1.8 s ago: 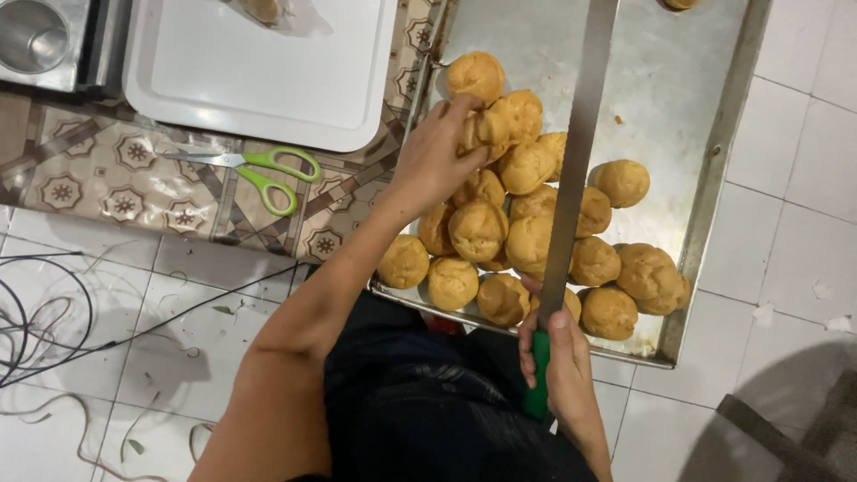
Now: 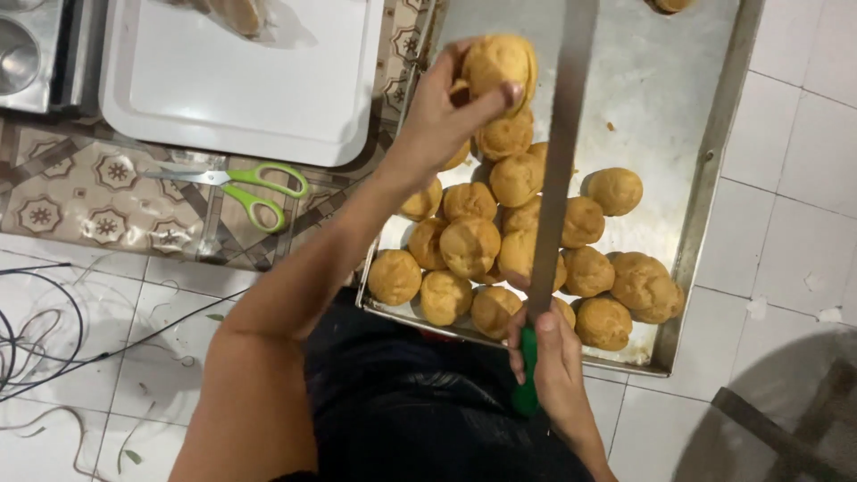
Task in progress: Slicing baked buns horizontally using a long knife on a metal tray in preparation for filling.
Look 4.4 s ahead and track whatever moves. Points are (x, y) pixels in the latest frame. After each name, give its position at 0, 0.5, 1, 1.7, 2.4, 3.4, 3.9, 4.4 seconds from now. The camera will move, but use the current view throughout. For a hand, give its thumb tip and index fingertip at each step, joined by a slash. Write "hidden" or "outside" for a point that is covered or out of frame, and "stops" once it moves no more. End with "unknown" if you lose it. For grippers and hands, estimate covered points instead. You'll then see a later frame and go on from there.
long serrated knife with green handle: (554, 187) (683, 202) (676, 212) (615, 210) (548, 217) (605, 208) (714, 239) (717, 231)
golden baked bun: (461, 94) (461, 94) (461, 94) (491, 70) (519, 132) (535, 76) hidden hidden
right hand: (547, 308)/(514, 275) (632, 315)/(597, 284) (634, 315)/(597, 281) (584, 345)/(549, 304) (548, 346)/(515, 309) (582, 333)/(543, 292) (660, 344)/(620, 311) (663, 339)/(623, 299)

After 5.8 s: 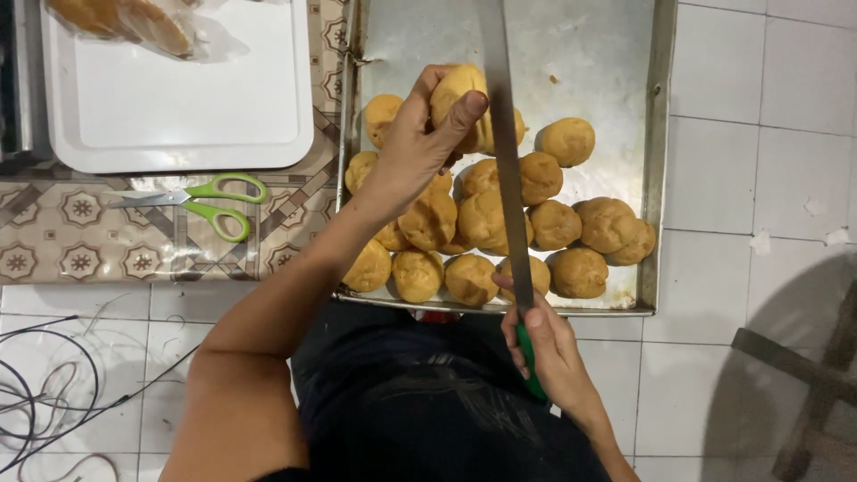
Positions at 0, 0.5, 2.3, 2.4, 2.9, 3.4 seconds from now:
long serrated knife with green handle: (510, 181) (514, 171) (685, 154) (678, 158) (593, 159) (523, 162)
golden baked bun: (442, 97) (442, 97) (442, 97) (442, 97) (467, 90) (465, 79)
left hand: (474, 104)/(474, 82) (465, 116)/(462, 58) (554, 20)/(517, 9) (507, 88)/(500, 32) (464, 124)/(465, 55) (476, 133)/(446, 21)
right hand: (531, 305)/(497, 275) (534, 285)/(500, 262) (644, 268)/(605, 243) (637, 270)/(598, 246) (584, 281)/(548, 251) (540, 284)/(502, 260)

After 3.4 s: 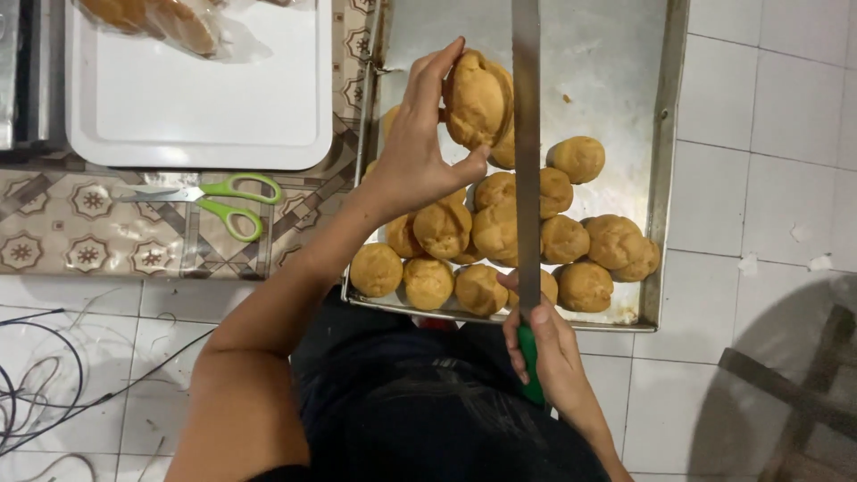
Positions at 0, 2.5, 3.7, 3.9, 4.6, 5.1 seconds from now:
long serrated knife with green handle: (528, 181) (646, 164) (528, 182) (518, 184) (499, 187) (615, 171)
golden baked bun: (391, 125) (391, 125) (484, 118) (478, 121) (480, 126) outside
right hand: (540, 301)/(503, 275) (614, 287)/(575, 260) (535, 307)/(497, 276) (532, 307)/(496, 279) (518, 286)/(489, 262) (590, 293)/(555, 264)

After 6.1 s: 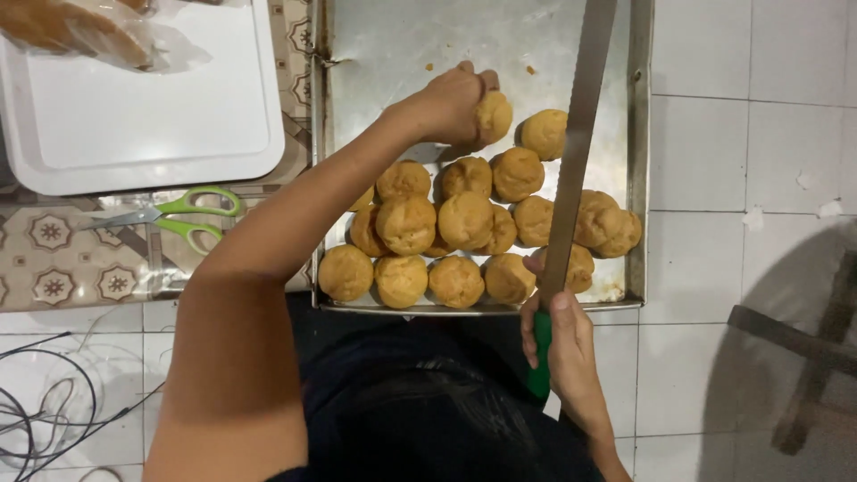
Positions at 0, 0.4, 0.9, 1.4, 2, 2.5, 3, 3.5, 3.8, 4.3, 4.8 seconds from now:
long serrated knife with green handle: (572, 174) (540, 174) (500, 167) (497, 156) (625, 171) (652, 163) (645, 173) (561, 167) (538, 167) (531, 165) (511, 164)
golden baked bun: (491, 116) (475, 107) (412, 108) (429, 89) outside hidden hidden hidden hidden hidden hidden
golden baked bun: (545, 134) (545, 134) (545, 134) (545, 134) (545, 134) (545, 134) (580, 104) (529, 103) (501, 101) (483, 101) (484, 105)
left hand: (480, 142)/(486, 100) (497, 136)/(496, 59) (471, 139)/(463, 60) (467, 113)/(468, 71) outside (579, 88)/(562, 36) (567, 133)/(575, 92) (535, 137)/(529, 64) (508, 140)/(504, 66) (489, 141)/(485, 60) (478, 143)/(483, 66)
right hand: (562, 291)/(528, 260) (539, 294)/(505, 260) (509, 295)/(481, 264) (509, 285)/(485, 252) (596, 287)/(561, 255) (610, 274)/(577, 244) (613, 281)/(574, 250) (556, 288)/(522, 255) (543, 295)/(509, 264) (536, 294)/(504, 266) (524, 280)/(495, 254)

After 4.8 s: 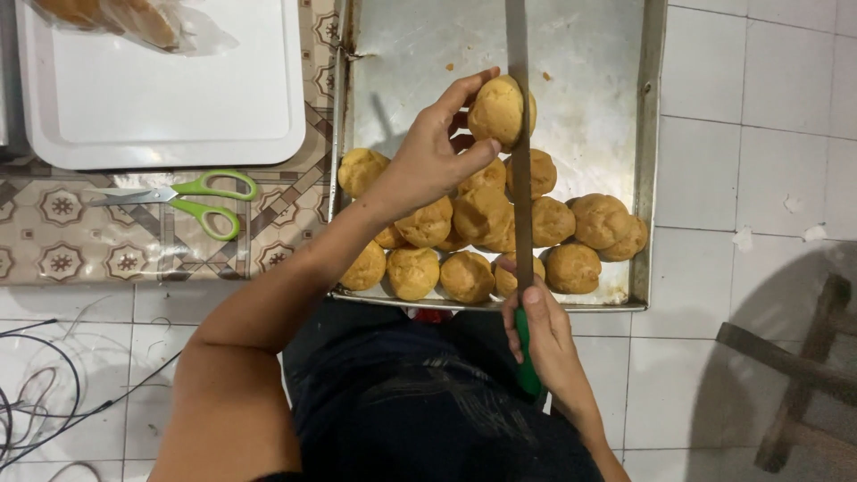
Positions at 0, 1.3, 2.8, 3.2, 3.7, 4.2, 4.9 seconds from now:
long serrated knife with green handle: (521, 171) (673, 166) (537, 172) (522, 176) (621, 165) (668, 179) (724, 210)
golden baked bun: (502, 114) outside hidden hidden hidden hidden hidden
golden baked bun: (534, 174) (534, 174) (510, 124) (517, 127) (553, 58) hidden hidden
left hand: (492, 150)/(500, 75) (589, 4)/outside (520, 161)/(515, 80) (524, 167)/(517, 89) (557, 94)/(540, 22) (615, 33)/(595, 26) (590, 240)/(594, 192)
right hand: (531, 285)/(501, 259) (642, 270)/(602, 244) (546, 306)/(509, 276) (535, 292)/(509, 261) (588, 285)/(553, 253) (624, 283)/(592, 254) (680, 290)/(639, 252)

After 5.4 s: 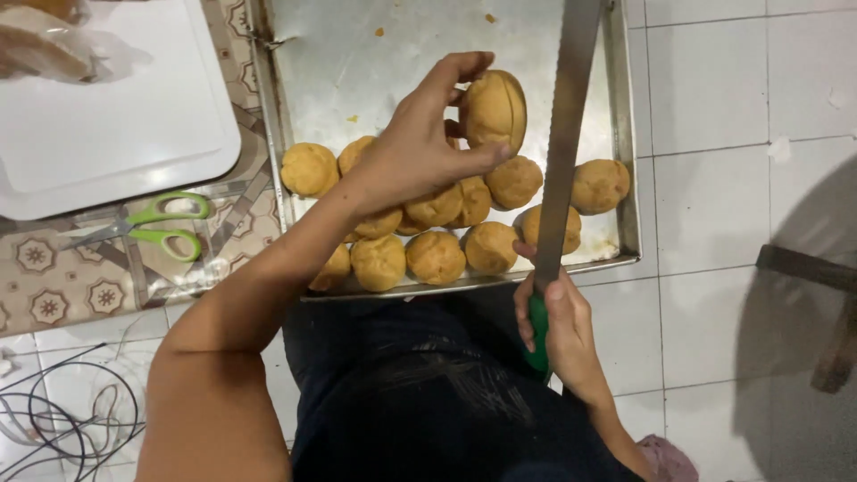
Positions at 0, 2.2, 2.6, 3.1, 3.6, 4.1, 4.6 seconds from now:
long serrated knife with green handle: (564, 141) (585, 106) (566, 144) (514, 157) (438, 174) (420, 183) (541, 127)
golden baked bun: (375, 218) (375, 218) (389, 192) (365, 150) (357, 141) (346, 135) (362, 158)
left hand: (502, 154)/(488, 59) (406, 61)/outside (400, 231)/(390, 149) (394, 199)/(352, 105) (395, 193)/(333, 103) (387, 183)/(322, 99) (392, 199)/(344, 113)
right hand: (556, 278)/(520, 243) (563, 243)/(532, 216) (554, 256)/(524, 225) (518, 279)/(482, 246) (472, 293)/(438, 261) (463, 287)/(435, 259) (551, 230)/(527, 191)

